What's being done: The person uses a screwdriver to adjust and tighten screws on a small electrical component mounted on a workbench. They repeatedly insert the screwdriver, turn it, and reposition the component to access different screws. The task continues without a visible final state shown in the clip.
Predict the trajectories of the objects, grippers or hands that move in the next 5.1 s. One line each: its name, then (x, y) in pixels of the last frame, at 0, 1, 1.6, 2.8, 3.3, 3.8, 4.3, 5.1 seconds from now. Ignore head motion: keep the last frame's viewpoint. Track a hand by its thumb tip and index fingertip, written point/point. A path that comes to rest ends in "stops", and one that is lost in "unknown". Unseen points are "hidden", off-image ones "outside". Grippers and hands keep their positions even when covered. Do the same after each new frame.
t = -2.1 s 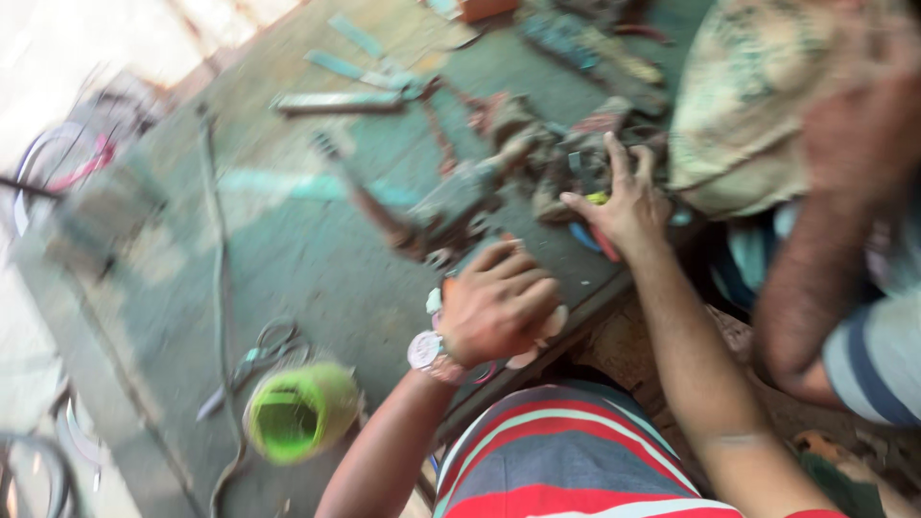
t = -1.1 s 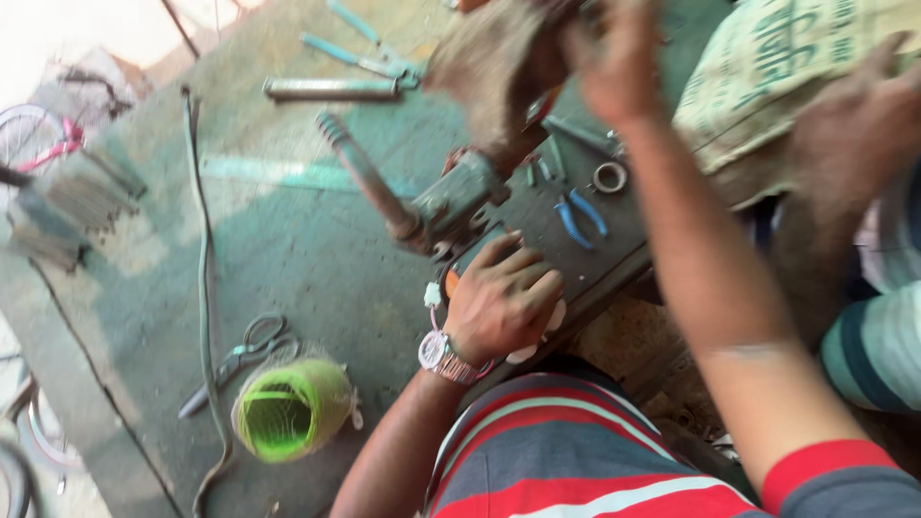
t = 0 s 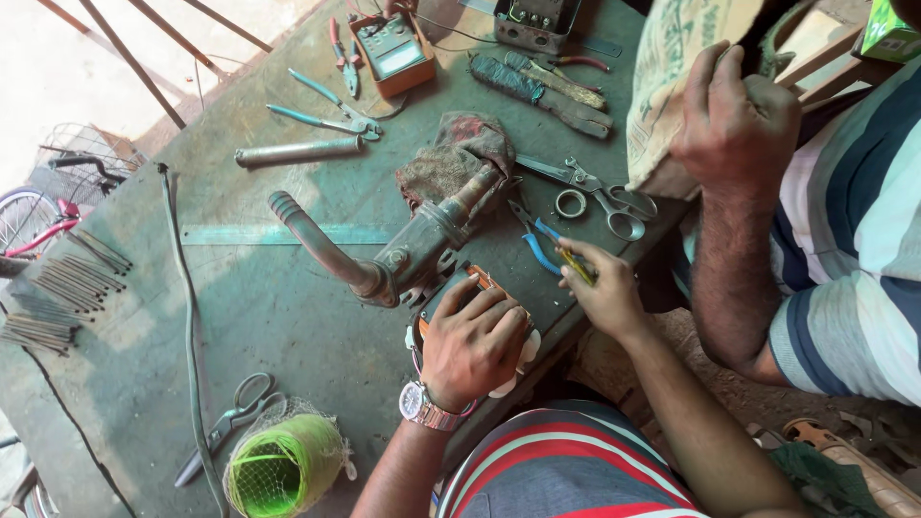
yellow-handled screwdriver: (573, 262) (564, 362) (560, 355) (556, 360) (545, 374) (528, 365) hidden hidden
left hand: (523, 327)/(521, 318) (513, 384)/(494, 342) (518, 386)/(498, 341) (515, 383)/(497, 344) (516, 378)/(501, 350) (512, 379)/(494, 347) stops
right hand: (563, 268)/(560, 236) (555, 372)/(562, 332) (543, 363)/(551, 337) (548, 369)/(562, 359) (540, 380)/(549, 374) (563, 358)/(567, 383) (573, 363)/(578, 395) (583, 340)/(586, 375)

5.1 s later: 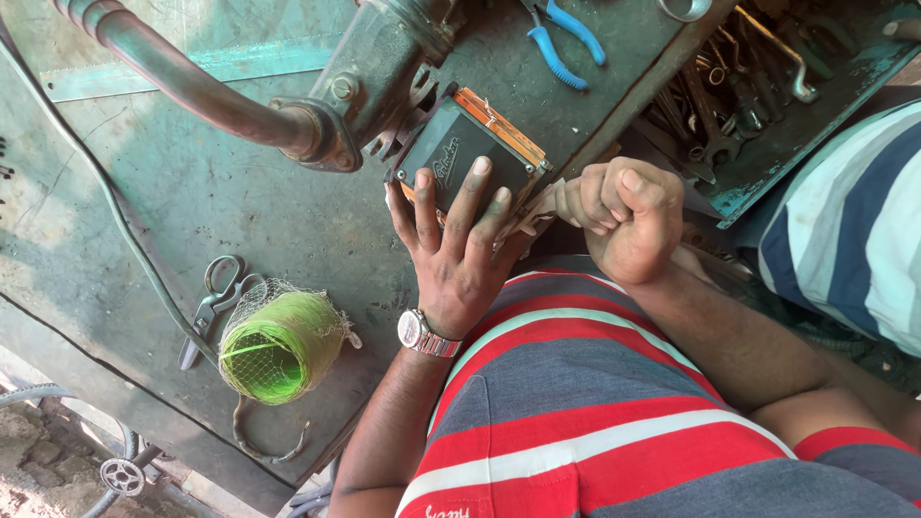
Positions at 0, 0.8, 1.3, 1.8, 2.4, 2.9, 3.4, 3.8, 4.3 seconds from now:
left hand: (530, 228)/(504, 195) (520, 227)/(506, 195) (505, 226)/(496, 195) (520, 234)/(509, 186) (517, 229)/(518, 161) (522, 225)/(515, 159) (521, 218)/(511, 161) (520, 217)/(513, 160) (528, 208)/(524, 154)
right hand: (631, 175)/(628, 219) (568, 225)/(577, 254) (534, 303)/(556, 308) (594, 269)/(597, 287) (582, 272)/(590, 288) (586, 231)/(587, 261) (626, 188)/(600, 227) (752, 162)/(711, 199) unknown

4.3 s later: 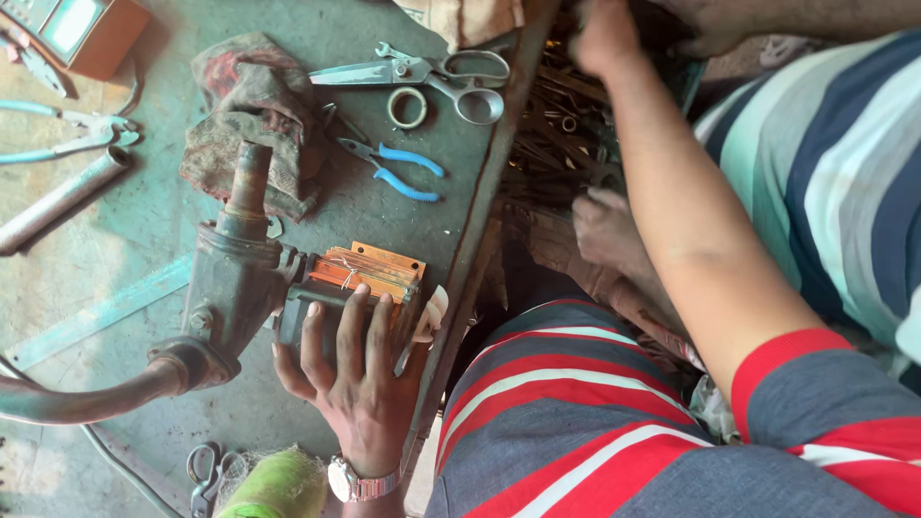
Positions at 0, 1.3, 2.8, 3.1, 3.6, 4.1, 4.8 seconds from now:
yellow-handled screwdriver: hidden hidden (444, 98) (480, 154) (476, 311) (461, 331) (464, 323)
black and orange fan motor: (354, 305) (352, 286) (344, 307) stops
left hand: (415, 332)/(384, 299) (425, 311)/(386, 284) (419, 329)/(386, 289) (427, 327)/(391, 292) (426, 319)/(374, 278) (425, 331)/(378, 291) (422, 346)/(380, 298)

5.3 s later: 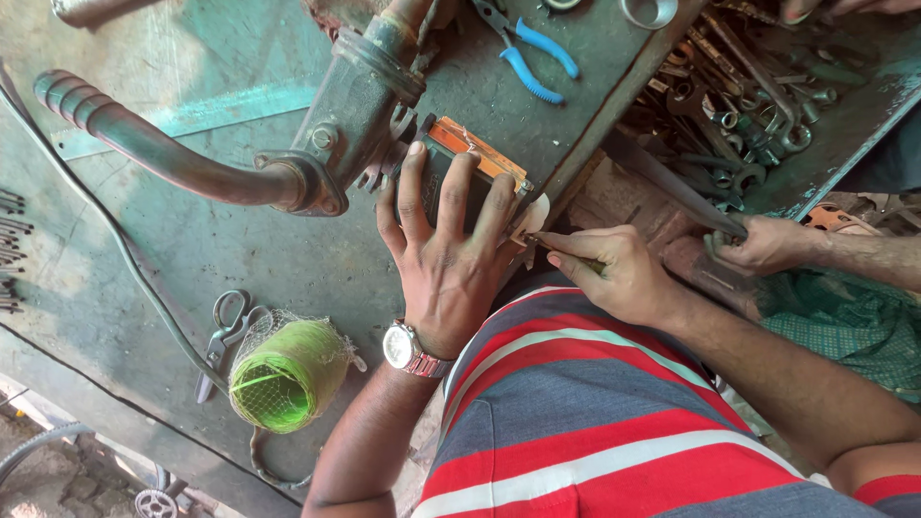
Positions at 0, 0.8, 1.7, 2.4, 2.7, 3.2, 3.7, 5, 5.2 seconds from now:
yellow-handled screwdriver: (576, 258) (568, 245) (591, 234) hidden hidden hidden hidden (567, 235) (564, 231)
black and orange fan motor: (460, 180) (464, 188) (460, 202) (446, 213) (450, 213) stops
left hand: (521, 238)/(507, 180) (525, 239)/(502, 178) (517, 247)/(489, 174) (486, 239)/(479, 176) (481, 240)/(477, 177) (483, 236)/(475, 175) (482, 239)/(476, 177) (502, 245)/(481, 175) (505, 244)/(481, 176)
right hand: (554, 259)/(540, 234) (550, 247)/(539, 241) (565, 241)/(573, 229) (560, 244)/(556, 231) (576, 251)/(567, 229) (577, 256)/(570, 233) (579, 248)/(567, 219) (526, 247)/(534, 194) (528, 238)/(527, 200)

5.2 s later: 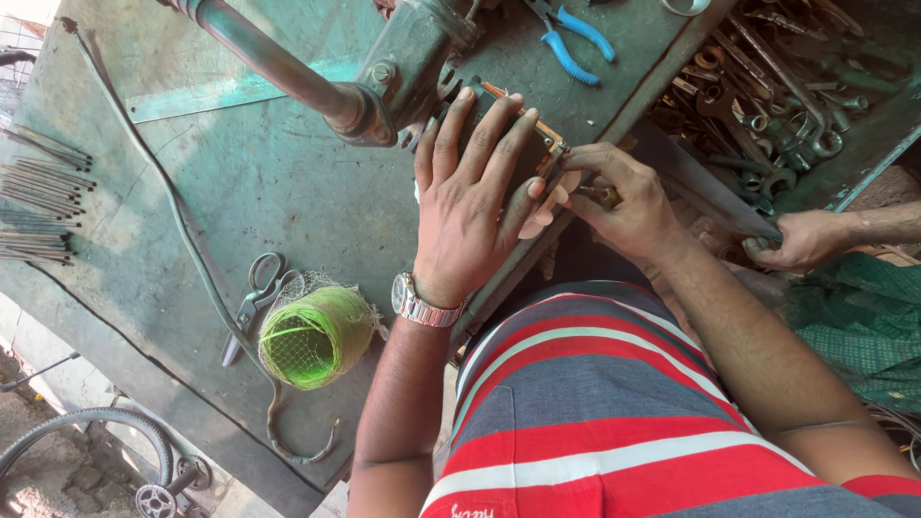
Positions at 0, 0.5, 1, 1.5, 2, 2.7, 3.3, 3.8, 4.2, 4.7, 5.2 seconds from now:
yellow-handled screwdriver: (600, 194) (609, 181) (616, 174) (615, 175) (623, 191) (595, 257) (611, 239) (625, 224) (635, 212) (650, 167) (652, 140)
left hand: (546, 183)/(529, 111) (535, 243)/(520, 238) (532, 241)/(522, 229) (533, 237)/(522, 229) (529, 241)/(519, 239) (494, 239)/(480, 243) (451, 251)/(448, 235) (443, 264)/(435, 252) (386, 458)/(341, 445) unknown
right hand: (563, 202)/(565, 161) (572, 190)/(569, 158) (574, 188)/(569, 156) (574, 189)/(570, 158) (587, 190)/(575, 169) (607, 215)/(577, 193) (612, 224)/(584, 196) (609, 218)/(583, 197) (638, 209)/(621, 184) (641, 172)/(622, 141) (645, 145)/(619, 115)

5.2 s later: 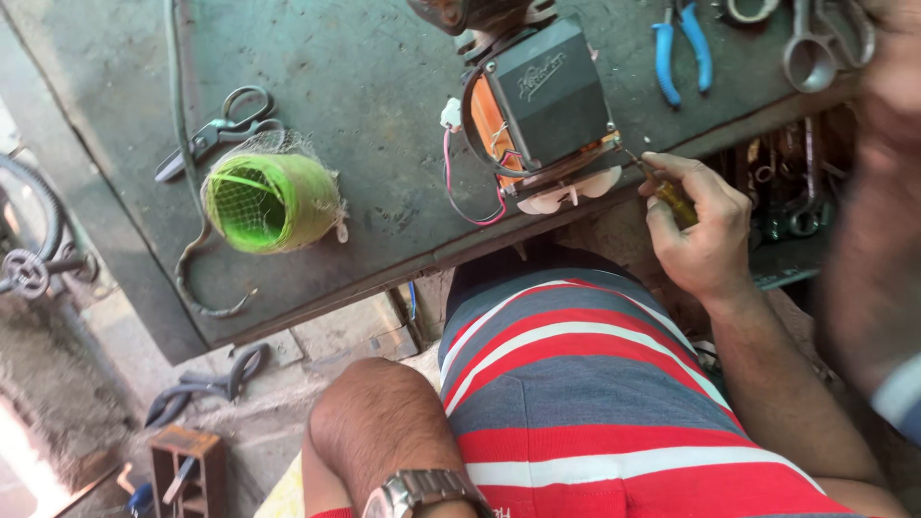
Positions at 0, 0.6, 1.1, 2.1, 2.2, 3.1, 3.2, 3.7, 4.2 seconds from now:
yellow-handled screwdriver: (668, 196) (673, 167) (671, 169) (691, 118) (692, 123) (650, 117) (648, 113) (632, 109) hidden
black and orange fan motor: (545, 109) (545, 109) (545, 109) (564, 99) (564, 94) (551, 105) (550, 106) (551, 107) (549, 99)
left hand: outside (457, 209)/(446, 202) (443, 185)/(427, 120) (581, 180)/(568, 18) (574, 163)/(560, 10) unknown
right hand: (658, 196)/(653, 156) (660, 166)/(662, 128) (651, 161)/(664, 126) (700, 109)/(743, 77) (701, 116)/(736, 84) (667, 118)/(681, 78) (664, 118)/(681, 74) (634, 100)/(653, 59) (578, 133)/(621, 158)

